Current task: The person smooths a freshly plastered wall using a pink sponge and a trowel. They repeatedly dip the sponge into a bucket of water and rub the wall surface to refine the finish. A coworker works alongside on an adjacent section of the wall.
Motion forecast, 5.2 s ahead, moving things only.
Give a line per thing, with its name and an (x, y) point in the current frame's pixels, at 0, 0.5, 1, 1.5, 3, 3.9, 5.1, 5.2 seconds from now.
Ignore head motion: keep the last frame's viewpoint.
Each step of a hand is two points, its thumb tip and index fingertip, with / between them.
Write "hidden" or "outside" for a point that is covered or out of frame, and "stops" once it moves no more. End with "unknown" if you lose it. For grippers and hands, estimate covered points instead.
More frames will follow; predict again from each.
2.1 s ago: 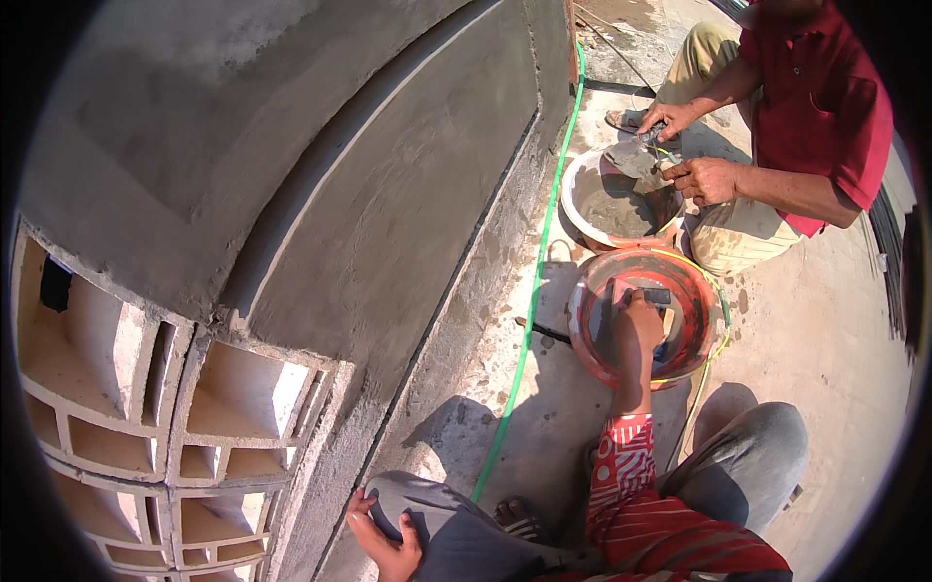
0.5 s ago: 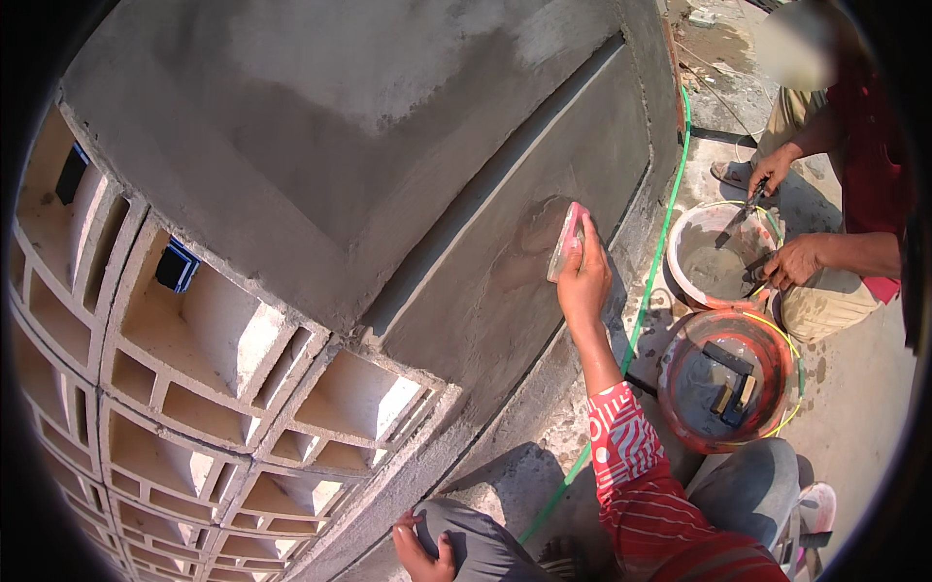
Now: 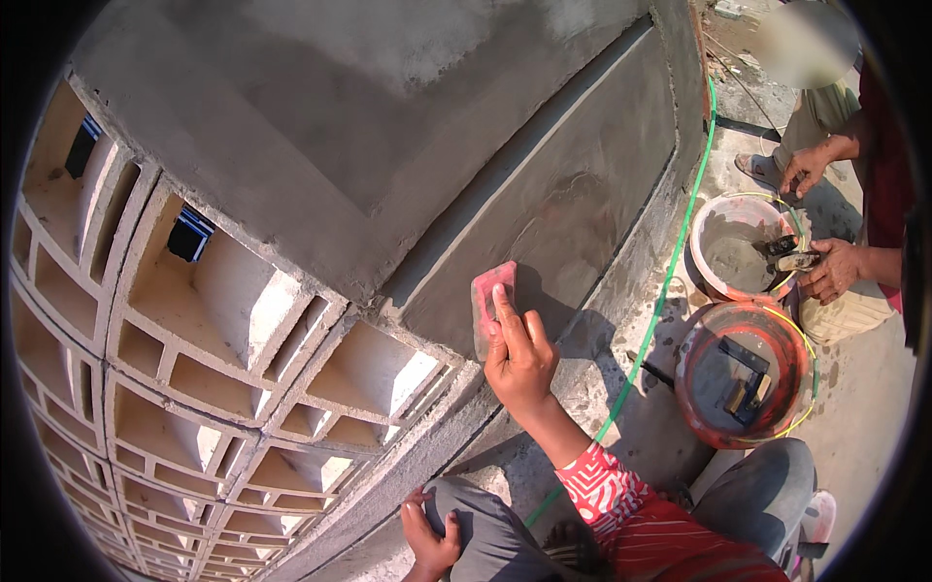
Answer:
pink sponge float: (492, 308) (553, 303) (547, 286) (539, 322) (603, 215) (514, 272) (518, 325) (578, 275)
left hand: (453, 518)/(429, 499) (458, 513)/(427, 492) (456, 512)/(432, 492) (461, 502)/(434, 480) (463, 502)/(430, 480) (457, 515)/(432, 496) (452, 514)/(424, 494) (457, 513)/(424, 491)
right hand: (511, 313)/(519, 279) (553, 306)/(563, 281) (549, 304)/(563, 275) (542, 319)/(552, 295) (603, 220)/(610, 197) (534, 279)/(540, 248) (528, 325)/(532, 300) (576, 277)/(584, 253)

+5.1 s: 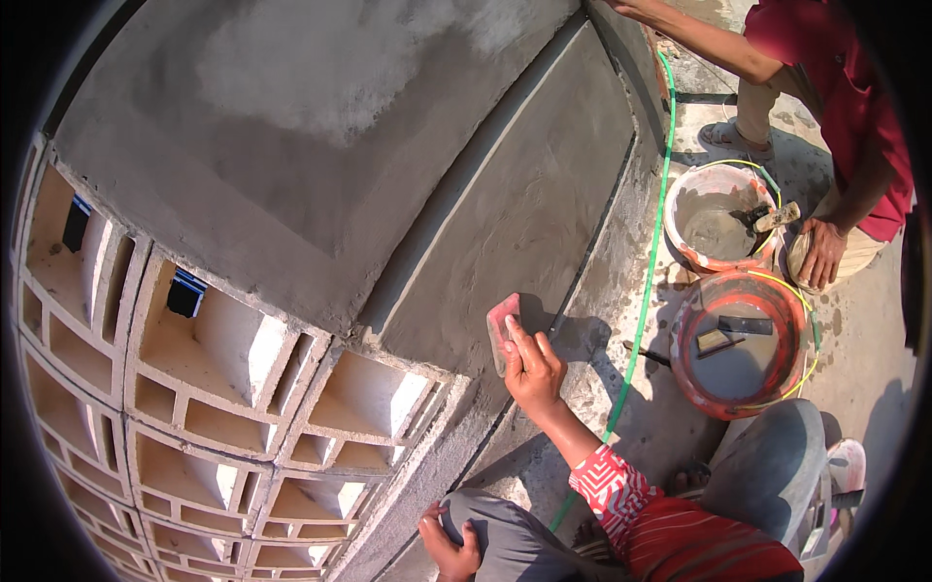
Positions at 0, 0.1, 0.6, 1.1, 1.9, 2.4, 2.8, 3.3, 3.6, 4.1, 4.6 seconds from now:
pink sponge float: (504, 333) (555, 276) (516, 245) (477, 322) (499, 301) (542, 208) (509, 317) (568, 167) (528, 254) (544, 204) (562, 186)
left hand: (473, 523)/(443, 507) (478, 522)/(444, 505) (474, 524)/(450, 510) (481, 516)/(446, 499) (484, 513)/(451, 495) (480, 518)/(450, 498) (485, 515)/(446, 498) (479, 519)/(444, 501) (483, 516)/(450, 499) (484, 512)/(451, 496) (487, 510)/(452, 494)
right hand: (514, 331)/(514, 308) (552, 279)/(556, 255) (521, 259)/(523, 229) (490, 319)/(488, 292) (515, 292)/(516, 265) (548, 213)/(553, 188) (522, 319)/(528, 291) (577, 173)/(580, 152) (540, 266)/(540, 240) (548, 233)/(551, 206) (570, 213)/(570, 189)

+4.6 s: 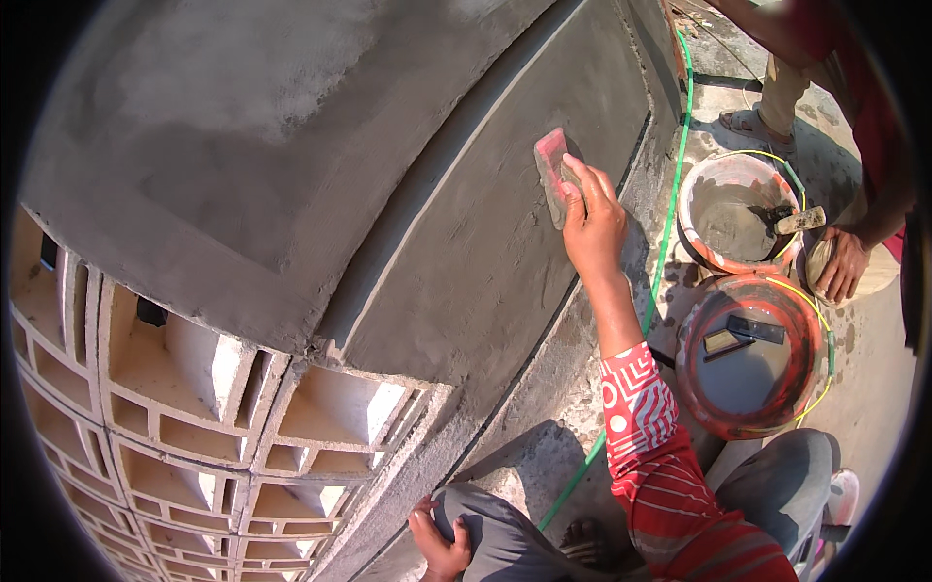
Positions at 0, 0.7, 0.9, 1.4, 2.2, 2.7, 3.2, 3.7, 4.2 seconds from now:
pink sponge float: (555, 178) (459, 411) (568, 199) (552, 229) (530, 240) (559, 239) (581, 175) (582, 144) (601, 160)
right hand: (563, 209)/(565, 181) (479, 405)/(469, 389) (575, 234)/(578, 202) (564, 253)/(564, 223) (550, 259)/(546, 234) (579, 260)/(578, 236) (593, 200)/(595, 175) (594, 175)/(593, 151) (607, 189)/(601, 166)

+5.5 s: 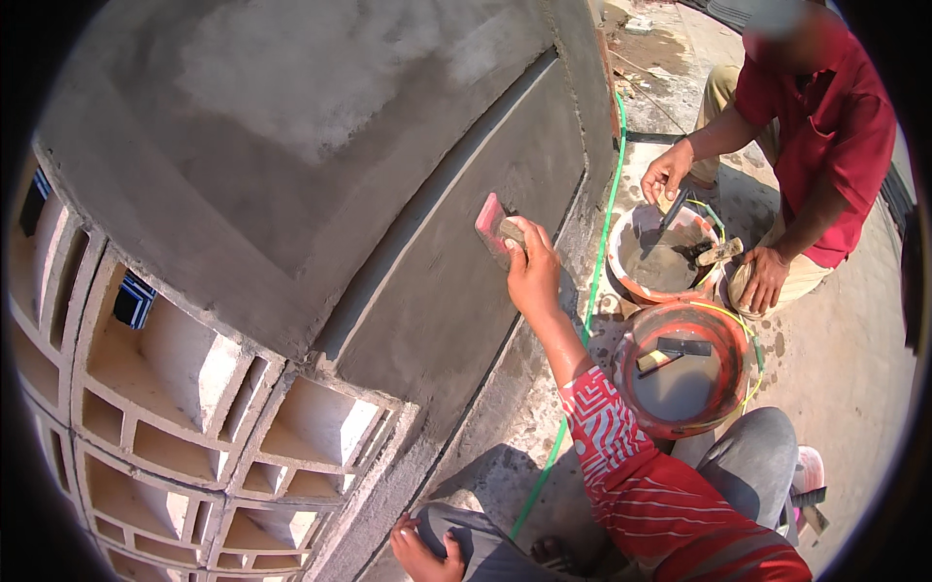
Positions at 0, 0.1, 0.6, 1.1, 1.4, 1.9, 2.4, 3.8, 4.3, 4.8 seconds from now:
pink sponge float: (497, 230) (460, 325) (475, 293) (552, 166) (686, 382) (687, 378) (681, 334) (543, 378) (563, 316) (515, 206)
left hand: (456, 534)/(413, 517) (455, 534)/(411, 519) (454, 535)/(412, 519) (458, 545)/(417, 524) (448, 553)/(414, 538) (441, 557)/(406, 543) (448, 552)/(416, 537) (443, 551)/(413, 538) (446, 545)/(404, 530) (435, 553)/(392, 539)
right hand: (515, 246)/(514, 220) (480, 338)/(477, 311) (494, 309)/(493, 284) (567, 180)/(536, 180) (695, 376)/(683, 368) (676, 387)/(673, 376) (671, 321)/(666, 318) (556, 367)/(544, 372) (573, 314)/(573, 305) (530, 218)/(532, 196)

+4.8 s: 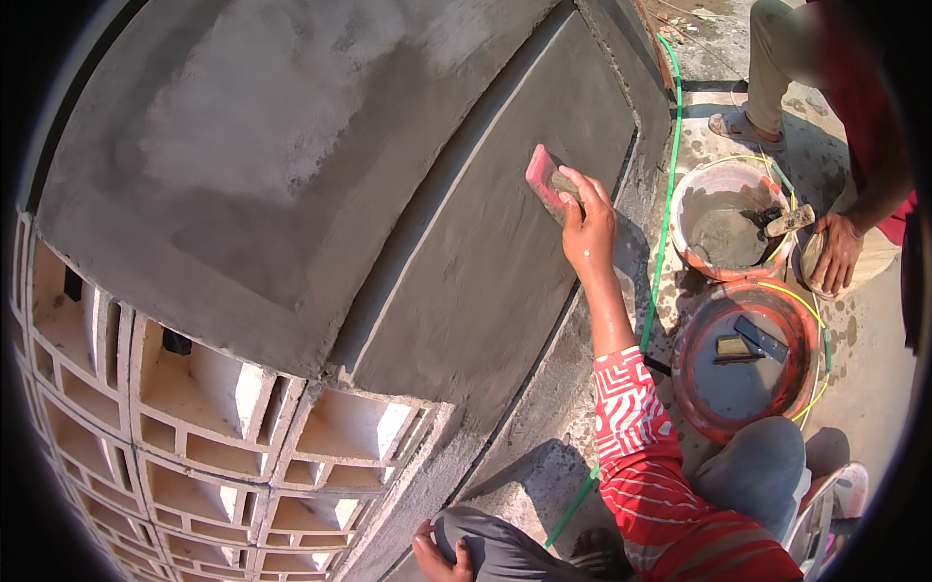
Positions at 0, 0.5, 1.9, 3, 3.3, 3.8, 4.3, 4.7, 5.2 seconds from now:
pink sponge float: (549, 183) (551, 300) (575, 222) (526, 304) (574, 213) (578, 222) (583, 198) (515, 302) (521, 275)
right hand: (568, 195)/(566, 171) (567, 314)/(569, 287) (578, 241)/(580, 216) (534, 311)/(537, 285) (584, 215)/(590, 197) (589, 229)/(591, 207) (595, 204)/(598, 184) (523, 315)/(527, 281) (529, 291)/(532, 253)

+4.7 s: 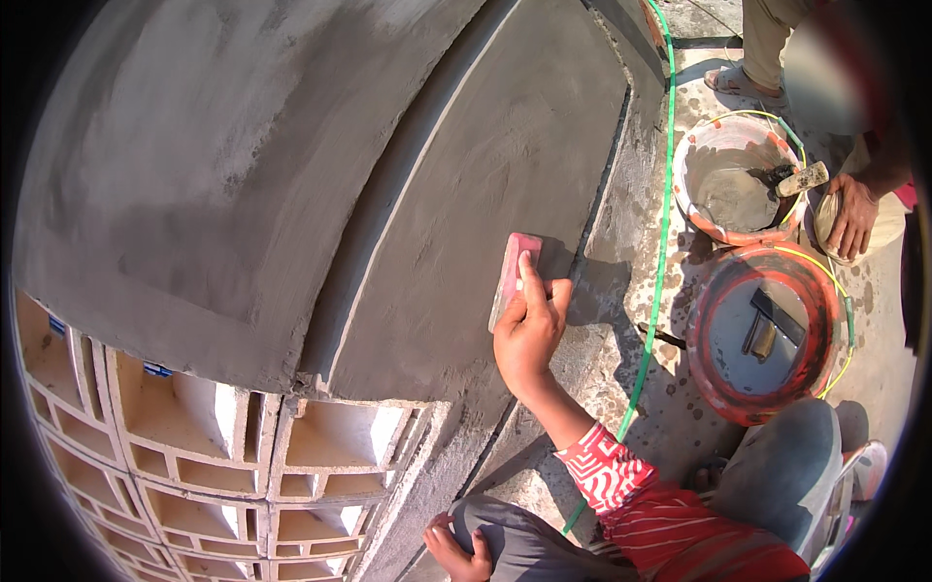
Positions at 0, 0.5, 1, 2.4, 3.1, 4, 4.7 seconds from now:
pink sponge float: (514, 279) (518, 249) (498, 262) (472, 343) (518, 231) (485, 375) (387, 215)
right hand: (524, 293)/(526, 255) (528, 266)/(529, 223) (508, 277)/(508, 234) (477, 365)/(473, 319) (531, 245)/(528, 206) (496, 375)/(469, 366) (419, 219)/(361, 189)

